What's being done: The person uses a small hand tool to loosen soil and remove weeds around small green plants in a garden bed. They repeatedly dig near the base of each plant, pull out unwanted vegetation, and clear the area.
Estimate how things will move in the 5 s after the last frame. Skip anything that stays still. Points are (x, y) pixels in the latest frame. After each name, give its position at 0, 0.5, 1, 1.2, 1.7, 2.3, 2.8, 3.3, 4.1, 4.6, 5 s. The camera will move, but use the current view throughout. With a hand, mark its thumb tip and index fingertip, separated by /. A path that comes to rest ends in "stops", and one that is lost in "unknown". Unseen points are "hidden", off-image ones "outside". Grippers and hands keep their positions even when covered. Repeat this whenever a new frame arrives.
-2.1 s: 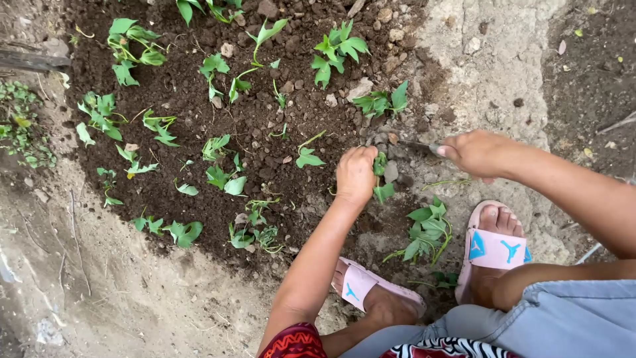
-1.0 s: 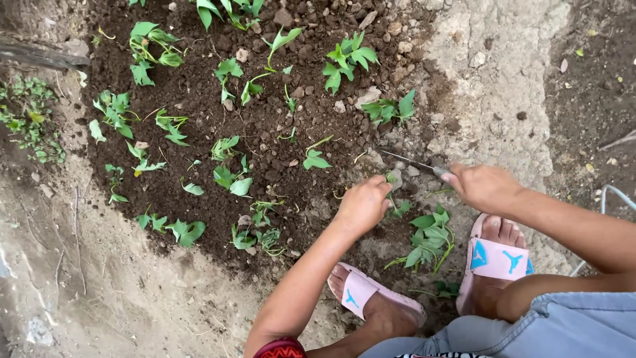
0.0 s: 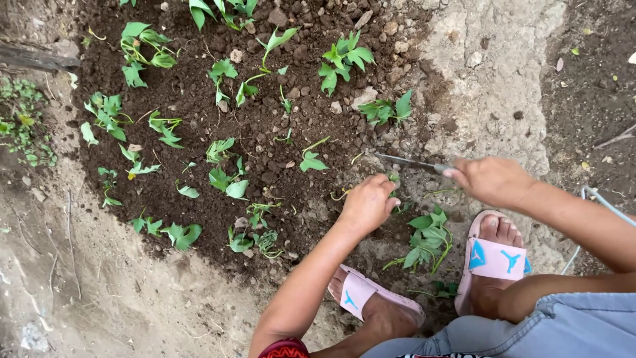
knife with gray handle: (431, 167) (429, 145) (458, 148) (451, 154) (470, 151) (480, 148) (469, 161) (452, 185) (453, 191) (444, 181) (437, 197)
small leafy cutting: (396, 189) (400, 194) (391, 190) (387, 194) (385, 194) (377, 171) (374, 174) (375, 170) (370, 168) stops
small gray stone: (392, 183) (392, 183) (392, 183) (392, 183) (392, 183) (392, 183) (392, 183) (397, 190) (395, 153) stops
left hand: (399, 201)/(397, 187) (399, 203)/(394, 192) (394, 202)/(395, 190) (387, 182)/(391, 176) (374, 189)/(397, 171) (372, 178)/(378, 159) (375, 178)/(381, 170) (375, 175)/(380, 159) (374, 173)/(371, 157) (372, 172)/(371, 158) (376, 174)/(378, 162)
right hand: (442, 173)/(454, 175) (437, 154)/(453, 165) (473, 153)/(508, 165) (466, 165)/(491, 172) (491, 152)/(484, 143) (512, 162)/(501, 137) (489, 169)/(487, 153) (468, 196)/(478, 196) (462, 195)/(466, 186) (460, 187)/(465, 182) (463, 200)/(457, 202)

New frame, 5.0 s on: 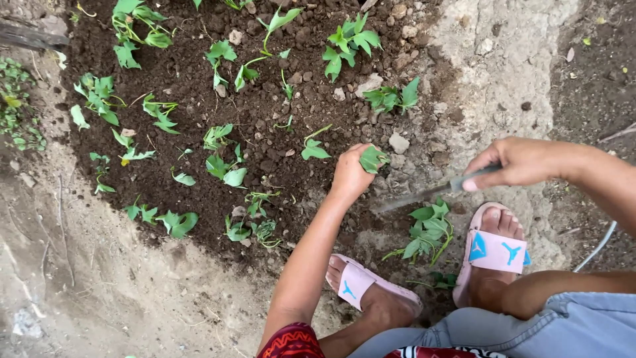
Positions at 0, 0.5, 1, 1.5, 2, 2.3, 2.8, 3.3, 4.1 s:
knife with gray handle: (443, 188) (438, 189) (418, 193) (438, 153) (440, 135) (444, 117) (354, 177) (469, 53) (344, 258)
long-stemmed leafy cutting: (433, 221) (433, 221) (433, 221) (433, 221) (461, 237) (436, 195) (351, 223) (305, 180) (234, 246)
left hand: (379, 164)/(381, 152) (377, 168)/(380, 154) (375, 168)/(380, 154) (426, 220)/(448, 213) (444, 223)/(454, 220) (406, 197)/(429, 189) (343, 221)/(342, 209) (285, 178)/(287, 173) (259, 247)/(263, 242)
right hand: (470, 191)/(463, 193) (459, 200)/(465, 200) (445, 212)/(440, 212) (468, 168)/(473, 180) (475, 163)/(462, 165) (459, 153)/(454, 162) (379, 199)/(381, 202) (477, 72)/(458, 73) (370, 284)/(343, 255)

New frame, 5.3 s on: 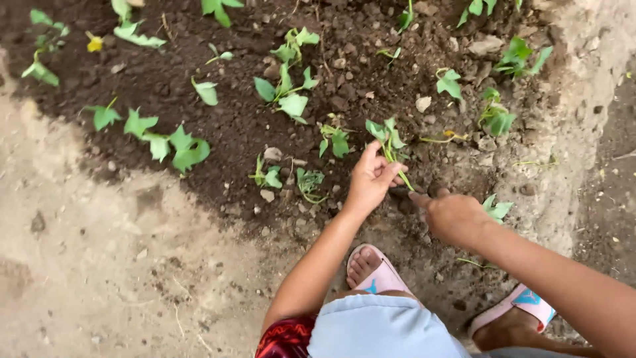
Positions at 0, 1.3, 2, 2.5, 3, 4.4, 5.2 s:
knife with gray handle: (407, 194) (426, 221) (414, 204) (404, 205) (400, 204) (418, 205) (418, 193)
long-stemmed leafy cutting: (389, 145) (342, 164) (335, 168) (338, 171) (339, 169) (363, 176) (363, 171)
left hand: (399, 165)/(386, 139) (364, 180)/(359, 174) (353, 182)/(348, 176) (362, 187)/(357, 181) (364, 185)/(359, 179) (358, 192)/(359, 195) (359, 194)/(352, 186)
right hand: (423, 215)/(412, 196) (454, 251)/(437, 232) (437, 224)/(420, 207) (419, 222)/(410, 209) (414, 225)/(409, 209) (438, 218)/(422, 207) (437, 214)/(425, 198)

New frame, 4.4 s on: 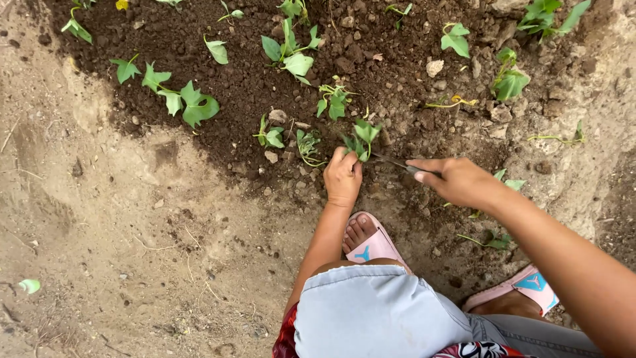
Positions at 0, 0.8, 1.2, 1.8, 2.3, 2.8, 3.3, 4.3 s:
knife with gray handle: (405, 166) (406, 154) (401, 133) (398, 161) (380, 146) (390, 158) (407, 143) (416, 190)
long-stemmed leafy cutting: (362, 139) (362, 134) (370, 135) (375, 171) (376, 172) (376, 171) (373, 160) (369, 129)
left hand: (356, 156)/(356, 158) (357, 158)/(350, 149) (365, 151)/(364, 144) (357, 174)/(367, 169) (357, 177)/(368, 171) (356, 176)/(369, 169) (364, 171)/(368, 164) (365, 142)/(362, 136)
right hand: (422, 180)/(410, 169) (421, 175)/(415, 160) (404, 152)/(407, 139) (410, 177)/(409, 162) (398, 165)/(392, 142) (404, 172)/(399, 156) (420, 161)/(415, 147) (432, 215)/(423, 189)

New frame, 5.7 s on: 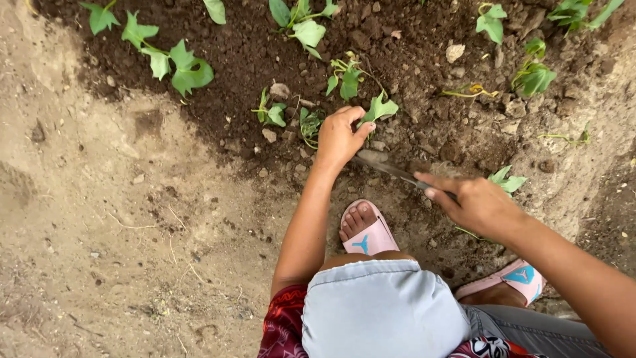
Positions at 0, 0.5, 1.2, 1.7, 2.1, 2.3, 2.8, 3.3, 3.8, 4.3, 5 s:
knife with gray handle: (407, 178) (405, 175) (407, 180) (408, 176) (396, 180) (404, 172) (420, 164) (399, 177) (402, 160) (422, 161) (490, 154)
long-stemmed leafy cutting: (378, 110) (377, 108) (371, 122) (384, 123) stops
short leafy sprig: (505, 181) (505, 181) (505, 181) (505, 181) (505, 181) (505, 181) (505, 181) (505, 181) (505, 181) (505, 181) (472, 208)
left hand: (371, 124)/(366, 116) (372, 124)/(366, 115) (364, 123)/(365, 111) (347, 113)/(346, 105) (343, 112)/(342, 105) (346, 115)/(343, 107) (349, 116)/(352, 109) (334, 103)/(328, 87) (337, 105)/(333, 91) (334, 106)/(331, 92) (451, 225)/(465, 216)
right hand: (431, 195)/(425, 182) (424, 193)/(416, 173) (427, 200)/(431, 185) (419, 189)/(432, 183) (414, 198)/(424, 186) (415, 187)/(428, 181) (435, 172)/(450, 178) (424, 188)/(437, 177) (421, 174)/(436, 169) (434, 173)/(448, 173) (492, 167)/(528, 185)

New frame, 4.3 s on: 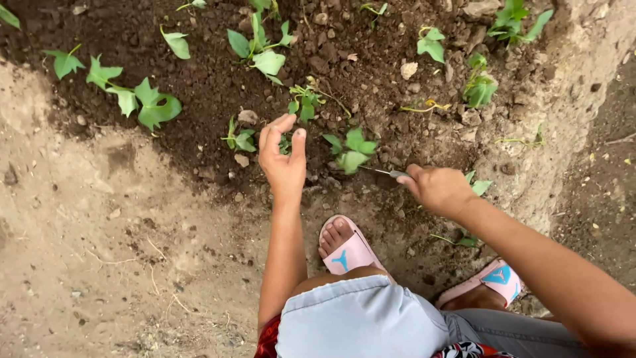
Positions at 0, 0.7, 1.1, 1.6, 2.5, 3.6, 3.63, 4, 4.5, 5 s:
knife with gray handle: (390, 173) (447, 164) (486, 154) (446, 170) (435, 176) (442, 169) (437, 170) (471, 165) (451, 175) (457, 179)
short leafy sprig: (477, 184) (447, 213) (421, 154) (348, 133) (367, 170) (378, 157) (379, 157) (379, 162) (378, 163) (383, 157)
left hand: (296, 129)/(292, 115) (426, 232)/(439, 222) (400, 173)/(404, 173) (365, 146)/(360, 128) (374, 177)/(378, 171) (369, 166)/(379, 155) (369, 165)/(379, 154) (366, 169)/(381, 154) (363, 168)/(378, 158) (389, 164)/(384, 157)
right hand: (401, 185)/(416, 183) (450, 176)/(485, 191) (506, 168)/(507, 160) (469, 186)/(464, 173) (443, 193)/(441, 174) (457, 179)/(452, 177) (452, 180)/(449, 176) (482, 172)/(485, 169) (463, 179)/(465, 185) (474, 187)/(475, 196)

